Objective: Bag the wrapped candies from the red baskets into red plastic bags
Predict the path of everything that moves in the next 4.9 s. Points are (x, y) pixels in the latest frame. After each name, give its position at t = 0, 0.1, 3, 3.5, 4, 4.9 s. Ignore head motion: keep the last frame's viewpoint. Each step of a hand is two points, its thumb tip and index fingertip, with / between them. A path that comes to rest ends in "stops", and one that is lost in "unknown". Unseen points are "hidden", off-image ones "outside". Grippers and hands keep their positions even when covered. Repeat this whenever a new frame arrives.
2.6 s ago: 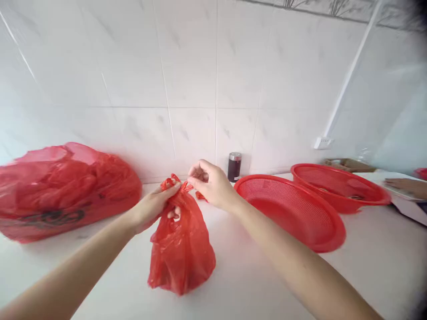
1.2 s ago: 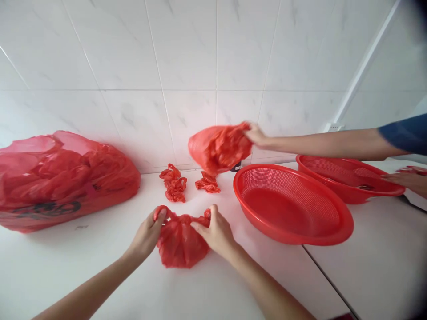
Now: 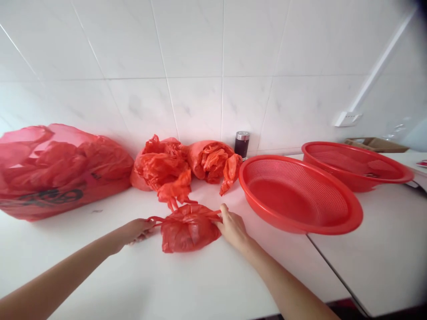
left hand: (156, 218)/(152, 230) (155, 217)/(155, 221) (156, 170)/(156, 175) unknown

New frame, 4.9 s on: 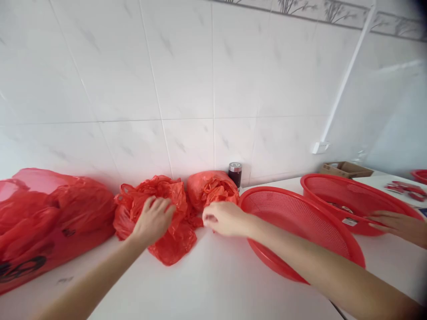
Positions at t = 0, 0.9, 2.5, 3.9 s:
red plastic bag: (172, 242) (193, 267) (197, 257) (213, 260)
left hand: (171, 218)/(175, 214) (183, 301)/(200, 294) (168, 226)/(169, 227) (173, 245)/(165, 245)
right hand: (209, 223)/(207, 226) outside (245, 253)/(240, 261) (259, 223)/(263, 229)

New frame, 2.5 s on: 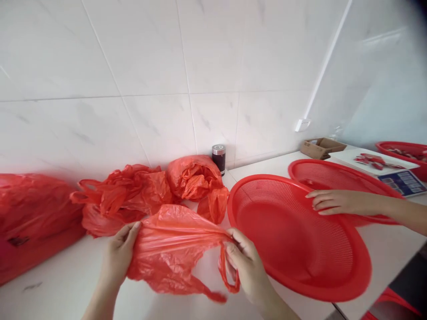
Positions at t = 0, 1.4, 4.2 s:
red plastic bag: (175, 249) (191, 250) (218, 278)
handful of wrapped candies: hidden (300, 231) (265, 180)
left hand: (141, 222)/(145, 222) (146, 243)/(138, 243) (182, 263)/(187, 253)
right hand: (220, 242)/(216, 249) (236, 210)/(241, 214) (266, 184)/(262, 186)

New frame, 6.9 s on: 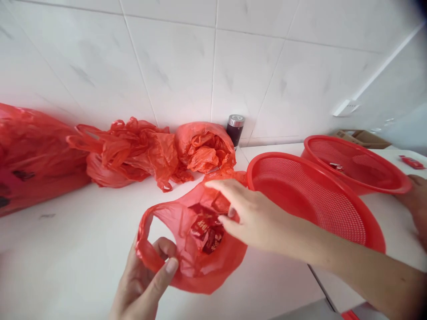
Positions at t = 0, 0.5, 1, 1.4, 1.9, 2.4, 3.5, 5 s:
red plastic bag: (199, 242) (188, 242) (181, 243) (180, 246) (182, 245) (127, 230) (157, 243) (174, 230)
wrapped candy: hidden hidden (276, 209) (162, 251) (162, 251) hidden hidden hidden
left hand: (174, 255)/(168, 253) (154, 268)/(153, 260) (142, 281)/(138, 252) (114, 279)/(120, 272) (133, 244)/(138, 239) outside (148, 170)/(155, 186) (148, 220)/(164, 199)

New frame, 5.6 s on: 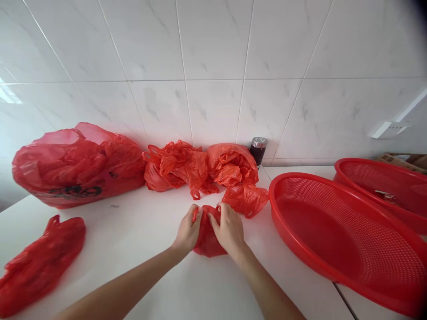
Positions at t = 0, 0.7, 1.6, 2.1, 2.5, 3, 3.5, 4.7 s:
red plastic bag: (209, 234) (214, 232) (199, 249) (93, 265) outside hidden hidden hidden
red plastic bag: (246, 199) (246, 199) (246, 199) (243, 200) (242, 199) (246, 197) (257, 208) (239, 211)
left hand: (201, 210)/(202, 219) (194, 222)/(197, 221) (198, 240)/(199, 239) unknown
right hand: (212, 214)/(217, 207) (239, 216)/(233, 214) (243, 213)/(244, 210) (239, 214)/(242, 210) (238, 213)/(240, 211) (252, 201)/(254, 193) (278, 213)/(275, 211) (286, 217)/(284, 218)

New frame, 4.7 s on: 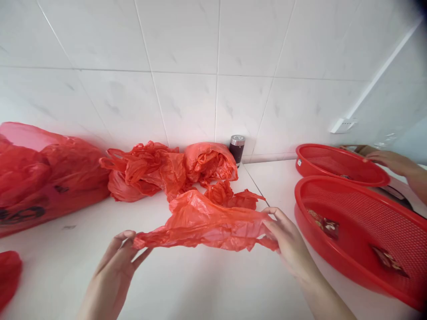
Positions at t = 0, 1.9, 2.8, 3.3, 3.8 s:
red plastic bag: (208, 226) hidden (227, 252) (240, 245) (243, 241)
handful of wrapped candies: (325, 224) (278, 195) (229, 244) stops
handful of wrapped candies: (390, 260) hidden hidden hidden (275, 204)
right hand: (262, 217)/(261, 217) (277, 203)/(278, 195) (237, 245)/(233, 223) unknown

